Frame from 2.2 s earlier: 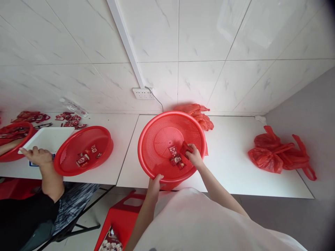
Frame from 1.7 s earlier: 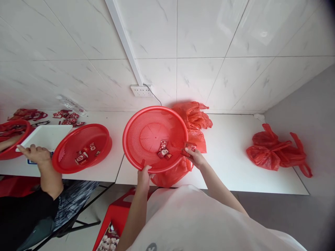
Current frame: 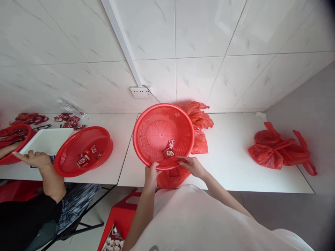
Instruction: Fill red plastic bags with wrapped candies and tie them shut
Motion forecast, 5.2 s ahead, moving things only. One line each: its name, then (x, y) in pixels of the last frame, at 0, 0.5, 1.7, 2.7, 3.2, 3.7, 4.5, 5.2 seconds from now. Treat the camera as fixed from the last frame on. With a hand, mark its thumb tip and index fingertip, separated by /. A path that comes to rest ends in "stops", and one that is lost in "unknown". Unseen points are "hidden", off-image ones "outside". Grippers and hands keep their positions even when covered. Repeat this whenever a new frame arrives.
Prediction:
red plastic colander basket: (163, 137) (149, 137) (161, 138) (169, 136) (170, 141) (155, 134) (135, 138) (145, 146)
red wrapped candies: (177, 160) (181, 167) hidden hidden hidden hidden hidden hidden
red and white wrapped candies: (171, 144) (171, 144) (171, 144) (172, 153) (170, 161) (188, 150) (179, 164) (169, 167)
left hand: (158, 163)/(157, 160) (150, 164)/(149, 162) (155, 164)/(154, 163) (156, 166)/(156, 162) (158, 167)/(157, 163) (149, 161)/(147, 159) (138, 164)/(136, 162) (146, 164)/(148, 162)
right hand: (181, 163)/(175, 158) (181, 170)/(182, 160) unknown

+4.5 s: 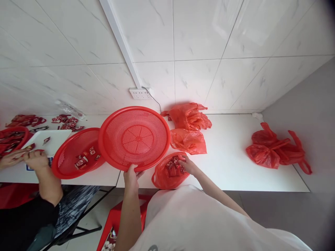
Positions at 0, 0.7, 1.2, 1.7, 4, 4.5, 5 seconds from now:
red plastic colander basket: (135, 139) (144, 147) (87, 147) stops
red plastic colander basket: (81, 153) (81, 153) (81, 153) (80, 154) (165, 154) (157, 141) (134, 134)
red and white wrapped candies: (177, 163) (171, 166) stops
left hand: (137, 165)/(135, 163) (145, 165)/(147, 163) unknown
right hand: (179, 161)/(180, 157) (179, 168)/(177, 167) (179, 170)/(178, 169) (178, 170)/(177, 169) (184, 167)/(181, 166) (181, 160)/(179, 154) (190, 166)/(187, 166)

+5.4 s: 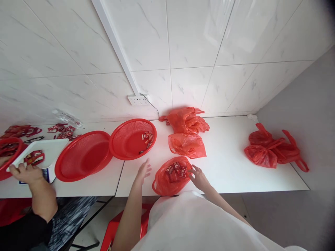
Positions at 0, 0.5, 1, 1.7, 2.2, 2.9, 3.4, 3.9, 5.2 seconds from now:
red plastic bag with candies: (172, 176) (181, 166) (217, 174) (226, 185) (239, 183) (251, 192) (248, 197) (219, 181) (249, 160)
left hand: (150, 160)/(150, 162) (154, 159)/(153, 160) (195, 160)/(197, 157) (202, 163)/(202, 172) (205, 162)/(206, 161) (203, 170)/(209, 170) (199, 168)/(199, 170) (177, 169)/(176, 172) (171, 175)/(171, 173)
right hand: (190, 174)/(187, 173) (199, 154)/(196, 153) (196, 161)/(190, 157) (202, 165)/(199, 163) (213, 179)/(212, 178) (209, 163)/(205, 164) (213, 161)/(210, 163) (218, 156)/(217, 158) (252, 156)/(248, 150)

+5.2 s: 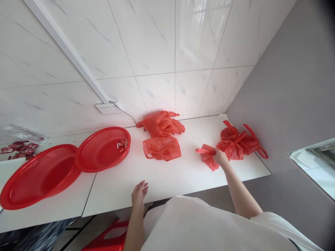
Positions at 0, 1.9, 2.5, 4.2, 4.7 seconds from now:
red plastic bag with candies: (210, 157) (229, 145) stops
red plastic bag: (162, 148) (143, 179) (138, 140) (137, 172) (133, 172)
small crumpled red plastic bag: hidden (163, 188) (165, 169) (179, 154) (179, 154)
left hand: (144, 184)/(144, 182) (149, 178)/(150, 181) (138, 149)/(131, 144) (133, 167)/(134, 164) (153, 175)/(150, 180)
right hand: (219, 153)/(217, 147) (149, 177)/(154, 177) (165, 159)/(167, 162) (166, 169)/(167, 167) unknown

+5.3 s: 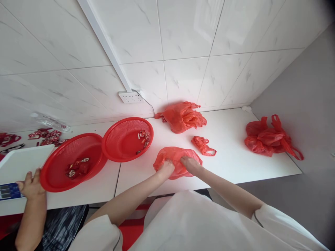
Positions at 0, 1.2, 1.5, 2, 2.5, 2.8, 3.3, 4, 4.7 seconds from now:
red plastic colander basket: (128, 139) (128, 139) (128, 139) (128, 140) (143, 129) (148, 126) (164, 131) (144, 131) (150, 138)
red plastic bag: (177, 162) (177, 158) (177, 159) (180, 174) stops
dark red wrapped candy: (139, 152) (139, 152) (139, 152) (139, 152) (139, 152) (139, 152) (165, 152) (183, 156) (180, 163)
left hand: (177, 162)/(177, 163) (169, 163)/(168, 158) (162, 152)/(170, 157) (141, 150)/(143, 149) (151, 156)/(148, 150) (160, 160)/(156, 152) (164, 164)/(160, 156) (148, 161)/(145, 157) (151, 168)/(147, 164)
right hand: (186, 163)/(182, 166) (191, 165)/(183, 154) (191, 164)/(183, 153) (185, 165)/(181, 161) (187, 163)/(184, 161) (180, 157)/(178, 158) (162, 162)/(161, 151) (183, 158)/(182, 158) (184, 155)/(181, 149)

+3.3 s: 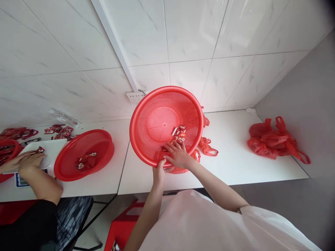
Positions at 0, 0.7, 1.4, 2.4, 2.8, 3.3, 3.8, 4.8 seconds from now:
red plastic colander basket: (166, 127) (148, 127) (153, 134) (162, 138) (148, 135) (136, 139) (142, 140) (140, 140)
dark red wrapped candy: (167, 147) (184, 152) (180, 159) hidden hidden hidden hidden hidden
handful of red wrapped candies: (179, 139) (179, 139) (179, 139) (174, 160) (183, 156) (182, 160) (181, 161) (176, 164)
left hand: (165, 159)/(162, 152) (151, 155)/(148, 152) (153, 162)/(150, 159) (155, 165)/(155, 162) (147, 163)/(146, 161) (139, 168)/(137, 166) (141, 170)/(139, 168) (141, 170)/(138, 166)
right hand: (164, 157)/(164, 147) (184, 154)/(183, 155) (185, 152)/(182, 146) (173, 168)/(168, 166) (183, 152)/(182, 150) (182, 156)/(183, 156) (180, 160)/(181, 155) (180, 161)/(182, 156)

